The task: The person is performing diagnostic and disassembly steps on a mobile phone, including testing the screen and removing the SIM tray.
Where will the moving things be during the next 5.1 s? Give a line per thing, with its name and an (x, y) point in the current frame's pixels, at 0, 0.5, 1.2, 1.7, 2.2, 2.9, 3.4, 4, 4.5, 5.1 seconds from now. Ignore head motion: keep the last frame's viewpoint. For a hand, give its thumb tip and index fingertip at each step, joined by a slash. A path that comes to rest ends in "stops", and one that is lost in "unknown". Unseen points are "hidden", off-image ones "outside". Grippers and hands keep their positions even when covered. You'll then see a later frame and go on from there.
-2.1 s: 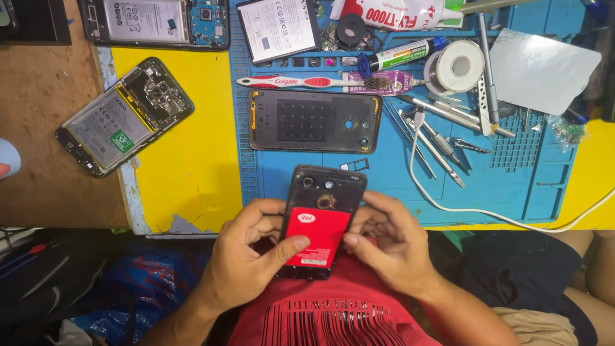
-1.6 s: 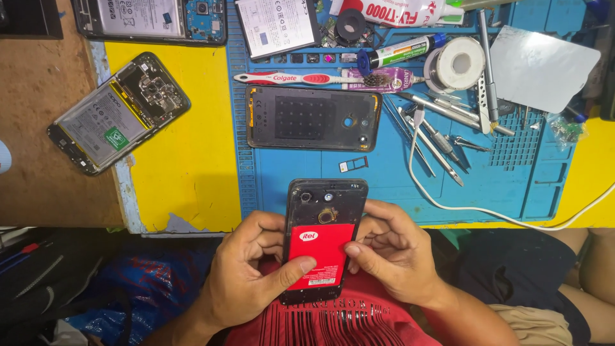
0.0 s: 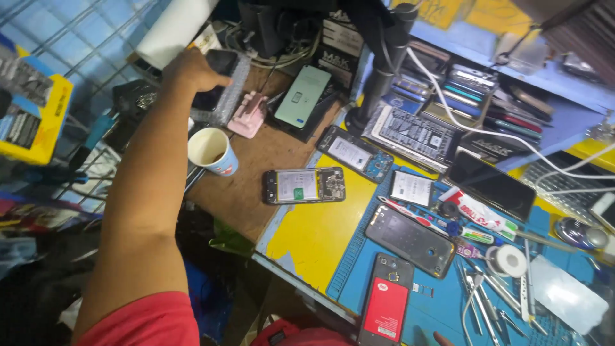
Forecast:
black touchscreen smartphone: (215, 81) (203, 72) (376, 245) (411, 286) (402, 273) stops
left hand: (233, 83)/(197, 62) (224, 80)/(193, 55) (381, 288)/(363, 207) (388, 264)/(397, 259) (377, 257)/(383, 251) (374, 263)/(381, 253) (377, 262)/(384, 254) (379, 262)/(387, 253) stops

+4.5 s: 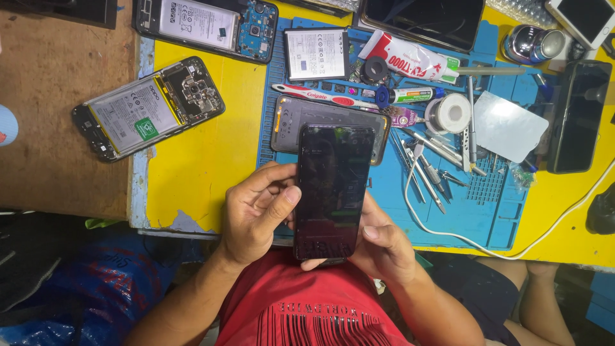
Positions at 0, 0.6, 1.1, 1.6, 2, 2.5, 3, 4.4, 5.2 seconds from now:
black touchscreen smartphone: (332, 191) (331, 192) (331, 193) (332, 194) (332, 195) (335, 186) (338, 180) (341, 182) (336, 183)
left hand: (295, 192)/(305, 171) (295, 193)/(305, 172) (295, 193)/(305, 171) (295, 193)/(306, 173) (295, 195)/(301, 174) (298, 204)/(301, 165) (306, 217)/(311, 171) (305, 228)/(310, 174) (308, 228)/(309, 173)
right hand: (367, 238)/(330, 174) (368, 238)/(330, 176) (368, 238)/(328, 172) (354, 260)/(331, 182) (334, 252)/(329, 184) (342, 238)/(334, 188) (345, 213)/(334, 177) (343, 221)/(336, 181) (344, 231)/(334, 184)

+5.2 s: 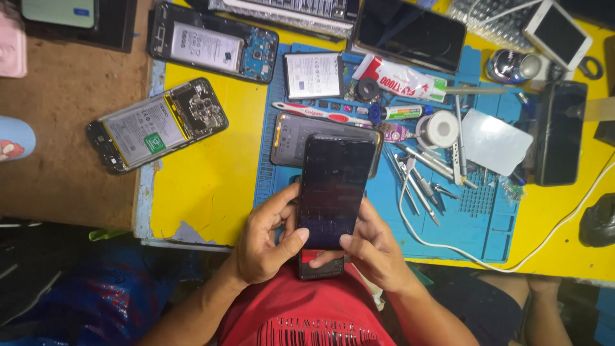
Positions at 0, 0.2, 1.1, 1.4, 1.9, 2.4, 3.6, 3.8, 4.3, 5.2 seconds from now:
black touchscreen smartphone: (333, 191) (331, 192) (321, 194) (347, 141) (375, 122) (375, 124) (385, 117) (387, 118) (386, 113) (385, 112)
left hand: (307, 234)/(308, 182) (305, 231)/(308, 179) (296, 231)/(297, 176) (307, 153)/(326, 122) (340, 119)/(348, 106) (344, 122)/(352, 116) (343, 165)/(357, 102) (346, 168)/(358, 105) (345, 159)/(354, 99) (345, 156)/(355, 98)
right hand: (341, 236)/(331, 193) (343, 229)/(330, 193) (338, 233)/(322, 183) (374, 179)/(343, 130) (392, 156)/(369, 113) (392, 155)/(369, 115) (379, 158)/(378, 116) (375, 150)/(376, 118) (389, 161)/(381, 111) (392, 158)/(380, 111)

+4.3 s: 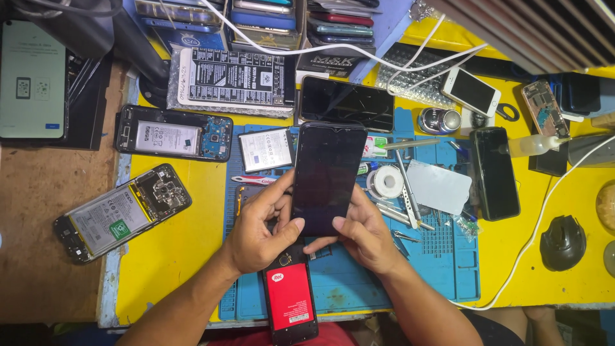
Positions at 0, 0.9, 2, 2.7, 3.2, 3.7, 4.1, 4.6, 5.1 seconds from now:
right hand: (332, 222)/(322, 178) (336, 218)/(322, 177) (335, 216)/(323, 178) (330, 228)/(323, 176) (325, 228)/(322, 177) (323, 222)/(322, 178) (324, 211)/(323, 179) (330, 223)/(324, 177) (335, 219)/(325, 173)

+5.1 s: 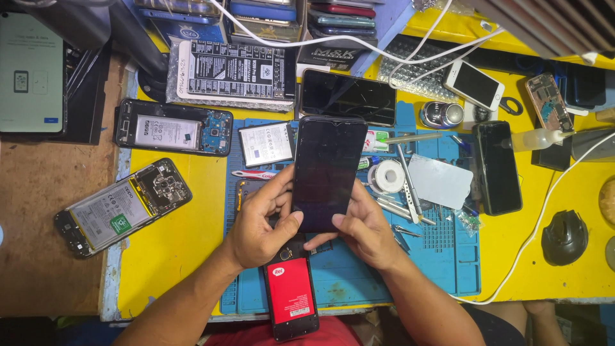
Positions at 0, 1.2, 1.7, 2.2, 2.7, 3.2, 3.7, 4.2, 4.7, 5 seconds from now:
right hand: (333, 218)/(323, 171) (325, 221)/(319, 178) (329, 215)/(321, 175) (322, 230)/(320, 176) (323, 233)/(319, 177) (324, 234)/(319, 178) (324, 233)/(320, 174) (327, 226)/(319, 175) (330, 224)/(319, 176) (336, 215)/(321, 176)

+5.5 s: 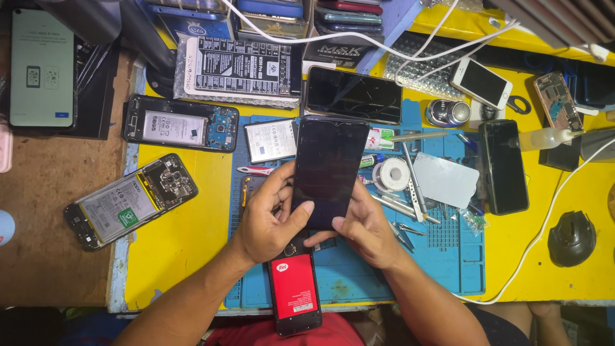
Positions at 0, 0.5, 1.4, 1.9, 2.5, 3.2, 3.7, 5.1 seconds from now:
black touchscreen smartphone: (327, 174) (326, 174) (322, 178) (327, 178) (353, 163) (354, 164) (373, 154) (405, 138)
black-and-white printed screen protector pack: (248, 68) (248, 68) (248, 68) (248, 68) (248, 68) (248, 68) (255, 76) (284, 210)
left hand: (301, 208)/(302, 168) (299, 210)/(300, 169) (302, 215)/(302, 166) (304, 213)/(302, 165) (286, 190)/(295, 166) (281, 176)/(293, 162) (243, 115)/(249, 52) (295, 224)/(296, 193)
right hand: (333, 222)/(323, 172) (328, 229)/(323, 172) (341, 206)/(321, 175) (338, 214)/(322, 177) (382, 175)/(342, 149) (388, 174)/(359, 146) (410, 165)/(371, 141) (429, 159)/(393, 127)

